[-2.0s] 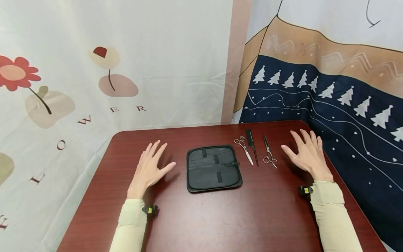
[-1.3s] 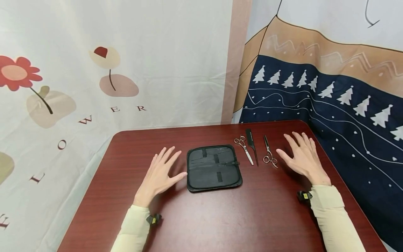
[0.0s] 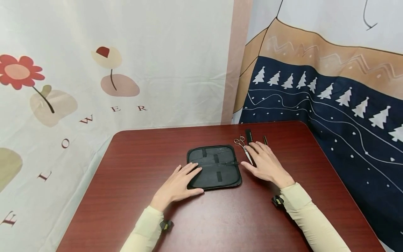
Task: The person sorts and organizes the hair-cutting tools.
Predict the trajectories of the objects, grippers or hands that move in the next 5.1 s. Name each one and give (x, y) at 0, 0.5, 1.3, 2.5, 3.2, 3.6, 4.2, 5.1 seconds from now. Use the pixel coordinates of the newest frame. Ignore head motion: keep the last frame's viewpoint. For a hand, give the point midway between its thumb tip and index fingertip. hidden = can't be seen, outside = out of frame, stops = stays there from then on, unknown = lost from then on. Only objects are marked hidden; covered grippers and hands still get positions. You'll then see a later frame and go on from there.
silver hairdressing scissors: (244, 149) (244, 149) (244, 149) (239, 153) (246, 146) (247, 140) (237, 141) (227, 149)
right hand: (240, 154) (238, 156) (241, 156) (239, 158) (248, 152) (250, 147) (242, 149) (235, 156)

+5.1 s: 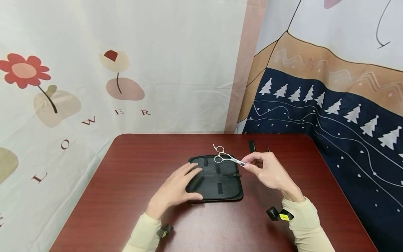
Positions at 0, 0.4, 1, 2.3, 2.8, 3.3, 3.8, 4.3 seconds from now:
silver hairdressing scissors: (231, 159) (231, 160) (226, 166) (220, 172) (216, 168) (208, 167) (203, 171) (203, 174)
left hand: (196, 183) (198, 165) (211, 168) (208, 171) (203, 168) (193, 169) (193, 175) (194, 178)
right hand: (239, 167) (238, 167) (233, 172) (227, 176) (223, 171) (220, 168) (214, 172) (212, 173)

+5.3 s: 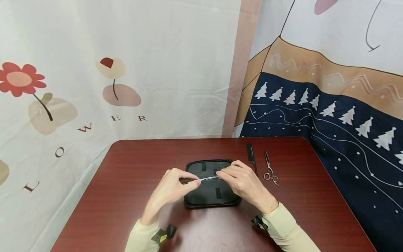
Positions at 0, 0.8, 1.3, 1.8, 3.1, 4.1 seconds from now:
silver hairdressing scissors: (202, 179) (207, 175) (209, 171) (216, 167) (216, 171) (215, 174)
left hand: (194, 183) (199, 176) (201, 169) (200, 169) (203, 172) (202, 173)
right hand: (214, 175) (218, 172) (220, 171) (222, 174) (222, 178) (220, 180)

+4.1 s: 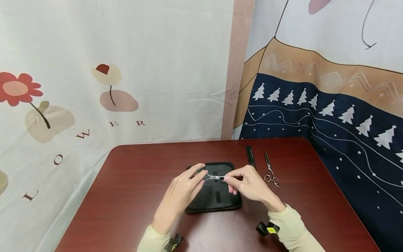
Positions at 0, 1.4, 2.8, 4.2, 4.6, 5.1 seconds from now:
silver hairdressing scissors: (213, 177) (205, 174) (186, 178) (178, 174) (180, 174) (183, 172)
left hand: (200, 177) (192, 176) (173, 182) (166, 177) (169, 178) (173, 176)
right hand: (219, 183) (216, 175) (226, 193) (227, 198) stops

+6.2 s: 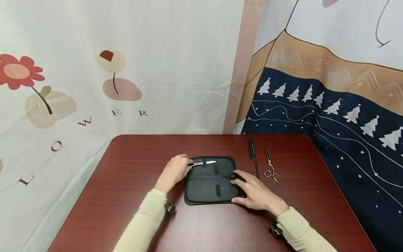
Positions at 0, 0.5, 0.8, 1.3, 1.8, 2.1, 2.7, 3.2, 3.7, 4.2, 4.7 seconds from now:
silver hairdressing scissors: (196, 164) (200, 163) (202, 163) (206, 162) stops
left hand: (186, 166) (190, 165) (191, 165) (195, 165) (195, 164) (196, 164) (198, 162) (194, 167) (189, 182) (187, 189) (186, 191)

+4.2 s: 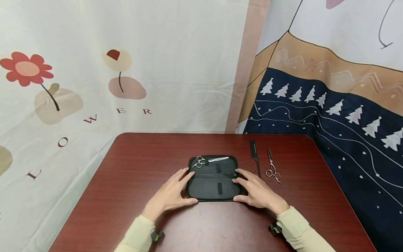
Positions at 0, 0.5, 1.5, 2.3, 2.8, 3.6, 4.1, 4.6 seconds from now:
right hand: (229, 190) (228, 191) (233, 177) (260, 163) (264, 166) (268, 171) (272, 172) (273, 172)

